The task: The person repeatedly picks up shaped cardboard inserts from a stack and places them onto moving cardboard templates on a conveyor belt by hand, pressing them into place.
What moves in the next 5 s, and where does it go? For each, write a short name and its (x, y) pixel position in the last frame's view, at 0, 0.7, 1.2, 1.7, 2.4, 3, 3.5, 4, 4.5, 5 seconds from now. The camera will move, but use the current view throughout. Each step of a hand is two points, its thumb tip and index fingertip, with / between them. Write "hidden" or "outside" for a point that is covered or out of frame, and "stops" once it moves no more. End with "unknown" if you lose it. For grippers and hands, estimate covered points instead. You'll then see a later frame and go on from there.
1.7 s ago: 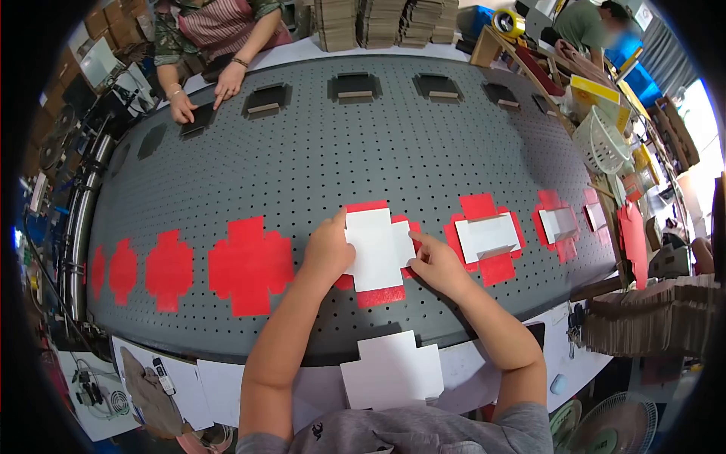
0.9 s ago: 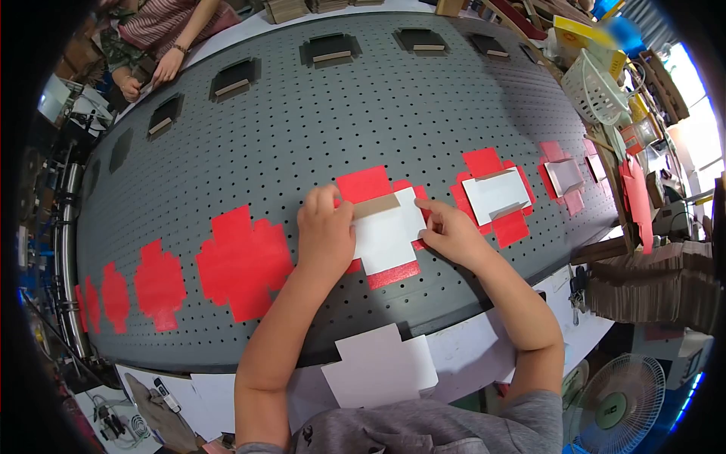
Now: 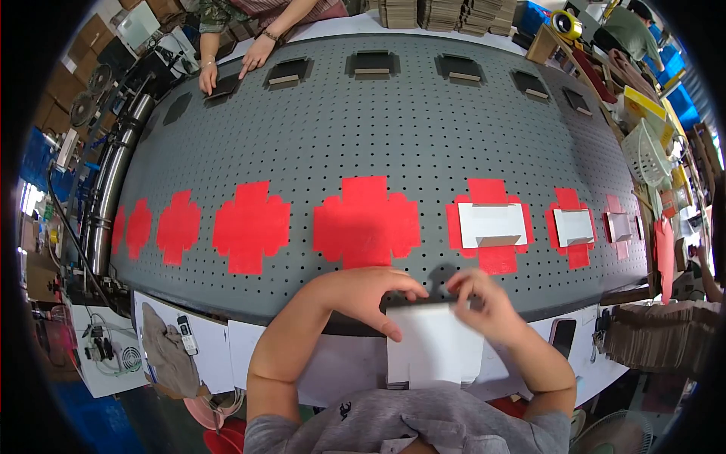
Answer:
white cardboard insert: (437, 340) (370, 225) (372, 227) (372, 231) (363, 231) stops
white cardboard insert: hidden (408, 349) (408, 349) (363, 355) (256, 248) (263, 229) (264, 231) (263, 232) (255, 233) (255, 233)
white cardboard insert: hidden hidden hidden hidden (282, 346) (282, 346) (282, 346) (244, 334) (190, 238) (197, 230)
left hand: (408, 311)/(418, 282) (341, 211)/(345, 190) (344, 213)/(348, 197) (351, 246)/(351, 224) (234, 247)/(237, 230) (237, 221)/(243, 195) (241, 221)/(246, 196) (247, 240)/(245, 226) (175, 231)/(174, 221) (177, 222)/(182, 202)
right hand: (455, 305)/(460, 295) (408, 247)/(404, 236) (412, 250)/(406, 240) (381, 350)/(384, 310) (282, 261)/(285, 250) (286, 249)/(289, 241) (288, 252)/(290, 242) (240, 321)/(229, 298) (203, 257)/(202, 245) (207, 245)/(209, 234)

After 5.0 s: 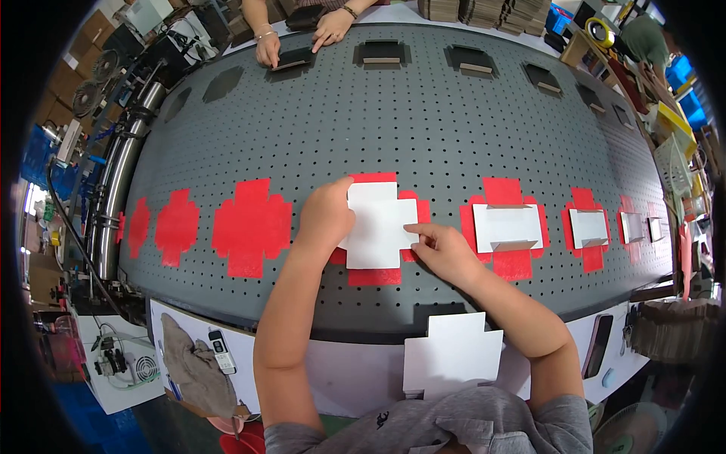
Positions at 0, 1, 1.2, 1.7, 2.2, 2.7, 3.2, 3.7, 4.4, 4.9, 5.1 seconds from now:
white cardboard insert: (375, 225) (383, 238) (381, 237) (373, 231) stops
white cardboard insert: (454, 355) (454, 355) (454, 355) (326, 359) (262, 229) (270, 230) (271, 234) (264, 233) (252, 233) stops
white cardboard insert: hidden hidden hidden hidden (292, 358) (292, 358) (292, 358) (252, 347) (183, 233) (190, 232) (192, 232)
left hand: (339, 210)/(345, 180) (351, 222)/(348, 216) (359, 259)/(355, 230) (317, 272)/(316, 251) (222, 221)/(223, 199) (231, 220)/(239, 196) (237, 222)/(243, 203) (244, 247)/(243, 231) (164, 224)/(168, 212) (169, 221)/(176, 204) (172, 224)/(179, 204)
right hand: (416, 246)/(409, 231) (428, 257)/(419, 241) (432, 325)/(420, 301) (334, 350)/(328, 329) (276, 255)/(274, 239) (285, 252)/(283, 237) (288, 254)/(286, 239) (249, 332)/(236, 307) (194, 249)/(197, 236) (200, 248)/(203, 236) (202, 249)/(205, 236)

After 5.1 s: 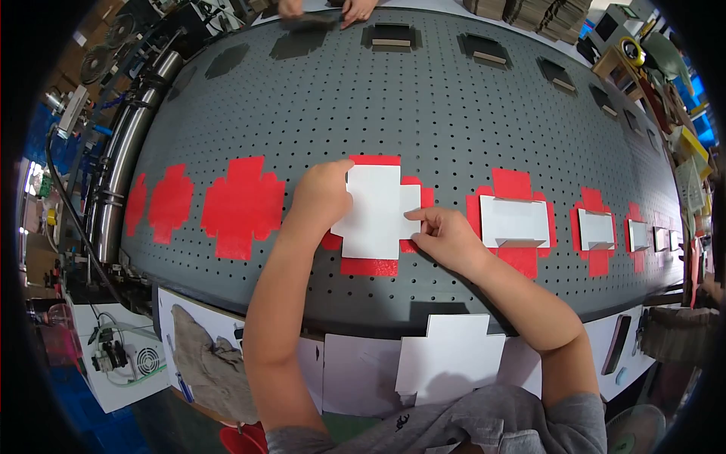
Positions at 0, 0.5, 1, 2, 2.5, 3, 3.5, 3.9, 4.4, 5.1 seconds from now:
white cardboard insert: (374, 211) (377, 215) (381, 214) (396, 213) stops
white cardboard insert: (451, 359) (451, 359) (410, 357) (249, 210) (258, 207) (263, 209) (266, 214) (266, 209) (274, 206) (274, 206)
white cardboard insert: hidden hidden hidden (360, 352) (360, 352) (360, 352) (360, 352) (311, 343) (189, 221) (192, 204)
left hand: (337, 195)/(347, 165) (339, 197)/(347, 179) (349, 244)/(355, 208) (214, 200)/(215, 176) (220, 198)/(229, 168) (224, 198)/(234, 169) (229, 200)/(236, 179) (234, 226)/(231, 210) (163, 202)/(162, 189) (167, 187)/(171, 175)
right hand: (417, 239)/(410, 220) (418, 242)/(412, 224) (434, 339)/(423, 313) (274, 237)/(269, 224) (279, 228)/(275, 221) (281, 231)/(278, 222) (283, 232)/(281, 224) (276, 316)/(271, 300) (190, 227)/(191, 211) (192, 215)/(198, 200)

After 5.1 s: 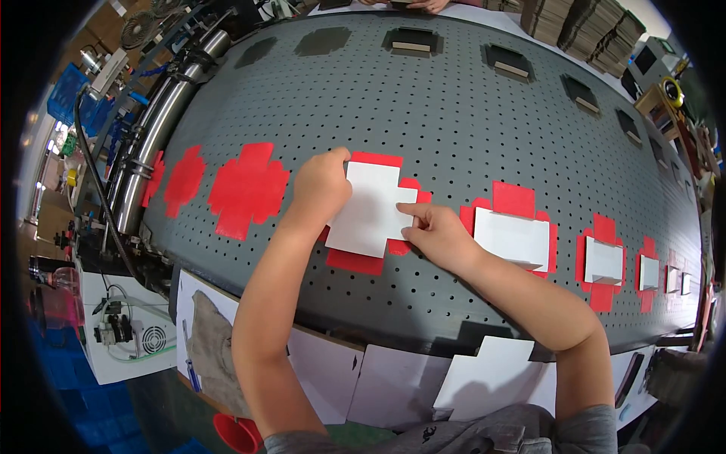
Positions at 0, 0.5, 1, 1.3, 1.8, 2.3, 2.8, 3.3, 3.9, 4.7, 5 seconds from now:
white cardboard insert: (368, 209) (371, 209) (375, 212) (374, 216) (382, 218) (390, 217) stops
white cardboard insert: (490, 378) (490, 378) (490, 378) (490, 378) (490, 378) (490, 378) (453, 343) (465, 372) stops
left hand: (336, 176)/(344, 159) (337, 178)/(349, 163) (339, 178)/(351, 164) (349, 183)/(347, 170) (347, 238)/(347, 213) (331, 332)/(322, 293) (433, 388)/(431, 345) unknown
right hand: (404, 233)/(401, 210) (408, 234)/(404, 211) (408, 237)/(406, 213) (410, 239)/(407, 215) (490, 339)/(486, 330) (485, 382)/(492, 361) (486, 400)/(527, 362) (572, 354)/(572, 326) (501, 352)/(501, 338) (462, 334)/(465, 323) (444, 331)/(448, 316)

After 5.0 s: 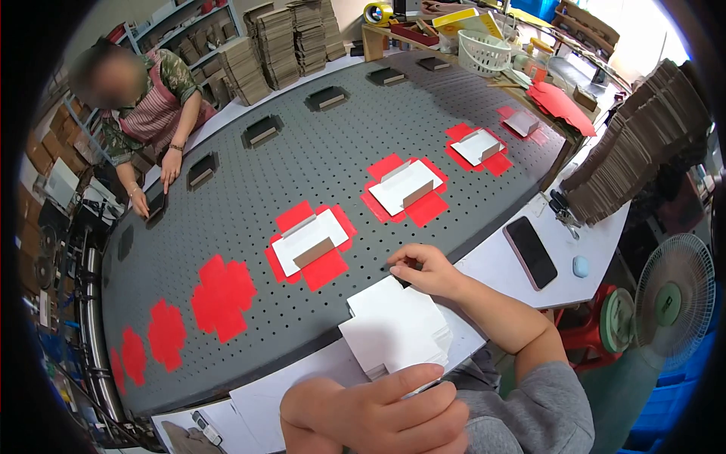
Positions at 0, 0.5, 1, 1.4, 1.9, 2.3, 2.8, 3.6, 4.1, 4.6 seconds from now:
white cardboard insert: (391, 325) (365, 343) (340, 361) (329, 371) (282, 360) (253, 338) (204, 310) (214, 291) (215, 296) (201, 305)
white cardboard insert: hidden hidden hidden hidden (337, 374) (337, 374) (337, 374) (337, 374) (337, 374) (301, 385)
left hand: (453, 420)/(450, 425) (387, 451)/(383, 453) outside (322, 350)/(308, 314) (292, 330)/(287, 305) (257, 307)/(251, 287) (209, 301)/(207, 290) (216, 286)/(217, 275) (223, 292)/(219, 282) (231, 312)/(224, 299)
right hand: (393, 272)/(388, 263) (376, 315)/(353, 293) (359, 333)/(334, 309) (347, 342)/(321, 317) (329, 316)/(337, 305) (312, 328)/(314, 280) (257, 305)/(249, 289) (264, 293)/(258, 279) (267, 295)/(261, 283) (254, 370)/(240, 362)

